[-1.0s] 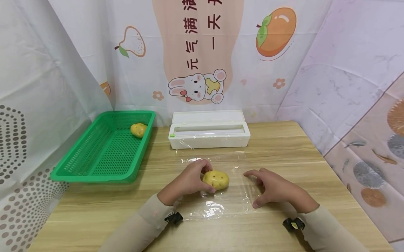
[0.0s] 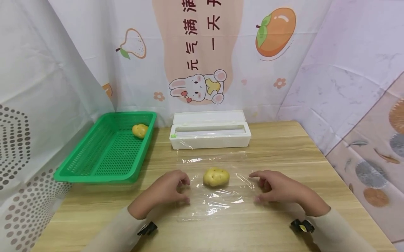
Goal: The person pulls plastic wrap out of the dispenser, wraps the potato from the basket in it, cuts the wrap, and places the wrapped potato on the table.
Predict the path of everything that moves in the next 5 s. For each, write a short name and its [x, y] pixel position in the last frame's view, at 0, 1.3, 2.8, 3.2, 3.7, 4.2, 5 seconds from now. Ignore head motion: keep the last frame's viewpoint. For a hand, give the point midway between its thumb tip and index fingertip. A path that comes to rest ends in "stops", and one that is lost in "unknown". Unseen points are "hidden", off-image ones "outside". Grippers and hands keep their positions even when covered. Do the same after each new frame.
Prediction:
clear plastic wrap sheet: [216, 187] [216, 185] [215, 172] stops
left hand: [187, 195] [178, 216] [178, 174] [179, 170] [180, 170] [182, 176] [183, 179]
right hand: [252, 190] [254, 207] [249, 175] [248, 171] [245, 171] [243, 174] [242, 178]

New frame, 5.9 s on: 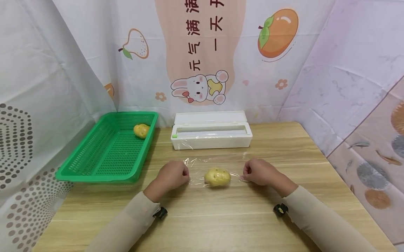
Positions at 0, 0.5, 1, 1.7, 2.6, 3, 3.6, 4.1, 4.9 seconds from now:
yellow potato: [217, 177] [217, 177] [217, 177] [217, 177] [217, 175] [217, 172] [216, 169] [215, 167] [216, 163]
clear plastic wrap sheet: [217, 172] [217, 171] [216, 172] [216, 170] [215, 168] [215, 166] [215, 165] [215, 162] [215, 160]
left hand: [185, 181] [183, 181] [187, 177] [209, 184] [210, 177] [208, 172] [207, 165] [205, 163] [200, 160]
right hand: [244, 179] [245, 179] [243, 172] [223, 181] [221, 177] [221, 171] [221, 166] [222, 161] [223, 159]

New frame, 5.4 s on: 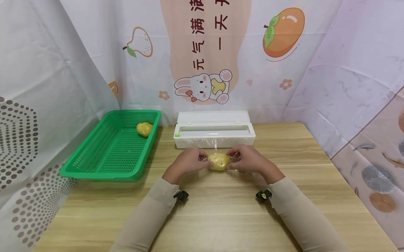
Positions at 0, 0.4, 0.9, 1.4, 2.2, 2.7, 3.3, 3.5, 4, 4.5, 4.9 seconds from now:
clear plastic wrap sheet: [218, 158] [217, 158] [195, 162] stops
left hand: [209, 165] [206, 162] [186, 140] [180, 134] stops
right hand: [225, 163] [225, 162] [223, 153] [200, 140] [176, 136] [173, 135] [174, 135] [176, 135] [177, 136] [181, 136] [187, 136]

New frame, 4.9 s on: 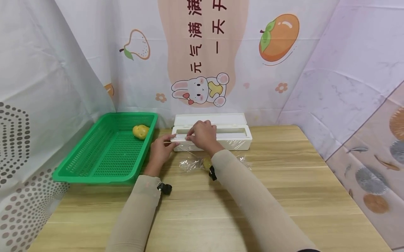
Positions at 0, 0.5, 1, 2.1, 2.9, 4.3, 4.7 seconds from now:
right hand: [184, 138] [193, 138] [202, 138] [217, 138] [232, 137] [246, 137] [249, 137]

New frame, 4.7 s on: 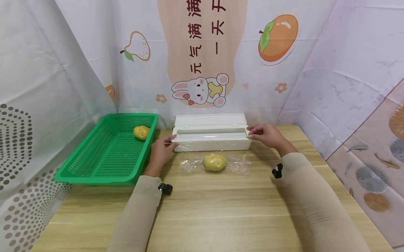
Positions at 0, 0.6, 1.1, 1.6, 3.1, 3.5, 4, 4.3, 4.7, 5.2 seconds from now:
left hand: [175, 139] [175, 139] [176, 140] [176, 143] [175, 165] [176, 168] [178, 171] [180, 168] [181, 158] [199, 165]
right hand: [249, 137] [244, 139] [244, 141] [245, 142] [249, 160] [248, 163] [246, 167] [245, 165] [239, 155] [226, 164]

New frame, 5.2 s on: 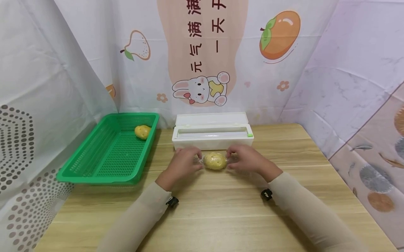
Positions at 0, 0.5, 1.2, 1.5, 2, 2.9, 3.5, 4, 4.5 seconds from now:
yellow potato: [215, 160] [215, 162] [216, 173] stops
clear plastic wrap sheet: [215, 161] [215, 162] [216, 174] [217, 175] [219, 177] [221, 181] [217, 183] stops
left hand: [200, 165] [202, 166] [202, 177] [202, 178] [210, 186] [203, 167] [208, 172] [209, 193] [212, 195]
right hand: [227, 164] [226, 165] [229, 177] [229, 178] [225, 169] [223, 176] [221, 180] [230, 184] [224, 196]

